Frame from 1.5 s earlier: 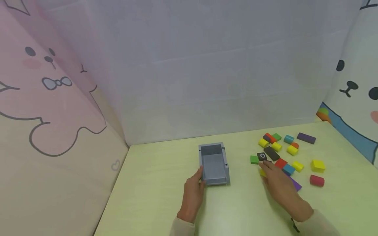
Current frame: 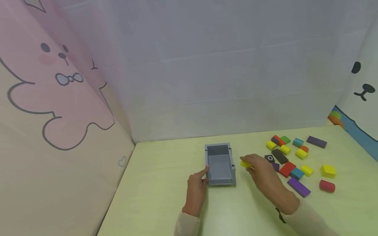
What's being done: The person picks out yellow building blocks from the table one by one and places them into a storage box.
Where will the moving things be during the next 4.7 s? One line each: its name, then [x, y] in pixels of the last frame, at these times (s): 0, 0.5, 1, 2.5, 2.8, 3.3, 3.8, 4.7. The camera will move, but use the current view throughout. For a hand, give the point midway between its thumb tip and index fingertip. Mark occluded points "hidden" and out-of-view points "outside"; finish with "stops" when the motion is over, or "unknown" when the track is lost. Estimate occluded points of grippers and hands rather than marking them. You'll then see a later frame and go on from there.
yellow cylinder block: [245, 164] [228, 162] [218, 168] [213, 174] stops
right hand: [243, 165] [227, 164] [217, 168] [212, 174] [213, 174] [213, 173] [216, 167] [240, 147]

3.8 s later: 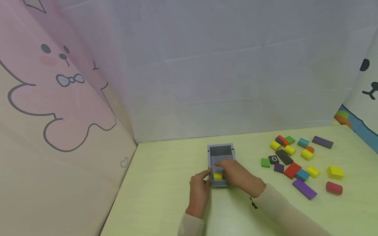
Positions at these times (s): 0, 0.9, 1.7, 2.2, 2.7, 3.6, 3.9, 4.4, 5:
yellow cylinder block: [275, 146] [275, 146] [275, 146] [275, 146] [275, 146] [270, 147] [270, 147] [264, 142] [253, 141]
right hand: [219, 169] [244, 148] [261, 140] [265, 141] [274, 143] [272, 144] [272, 144] [265, 141] [251, 141]

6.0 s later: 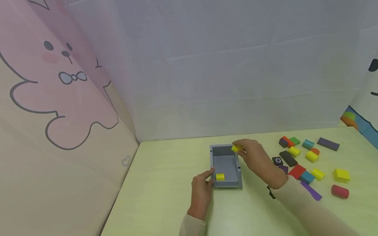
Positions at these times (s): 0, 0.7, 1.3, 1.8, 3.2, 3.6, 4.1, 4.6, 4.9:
yellow cylinder block: [236, 149] [227, 161] [227, 170] [227, 173] hidden hidden hidden hidden hidden
right hand: [235, 150] [226, 163] [225, 169] [226, 170] [224, 175] stops

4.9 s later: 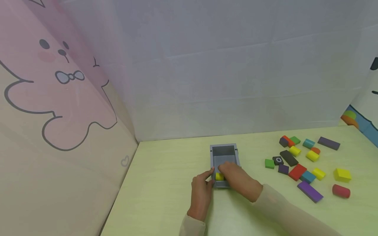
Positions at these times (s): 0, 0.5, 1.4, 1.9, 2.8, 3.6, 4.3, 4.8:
yellow cylinder block: [295, 151] [295, 151] [295, 151] hidden hidden [292, 150] [287, 147] [271, 145]
right hand: [224, 174] [228, 166] [257, 150] [277, 148] [287, 148] [295, 149] [289, 146] [270, 145]

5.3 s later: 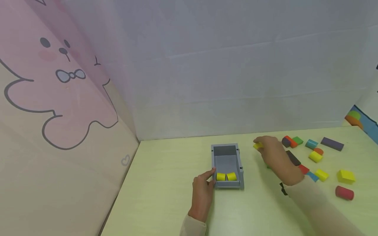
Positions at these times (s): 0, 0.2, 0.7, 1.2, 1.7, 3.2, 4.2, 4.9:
yellow cylinder block: [258, 146] [252, 146] [236, 151] [227, 156] [223, 161] [219, 169] [219, 169] [222, 168]
right hand: [256, 146] [250, 147] [235, 153] [226, 157] [222, 161] [217, 171] [218, 169] [229, 158]

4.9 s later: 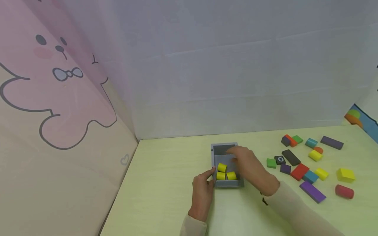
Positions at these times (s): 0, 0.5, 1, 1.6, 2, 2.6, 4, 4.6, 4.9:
right hand: [229, 157] [246, 150] [256, 149] [273, 148] [285, 146] [303, 147] [314, 154] [314, 154] [311, 152]

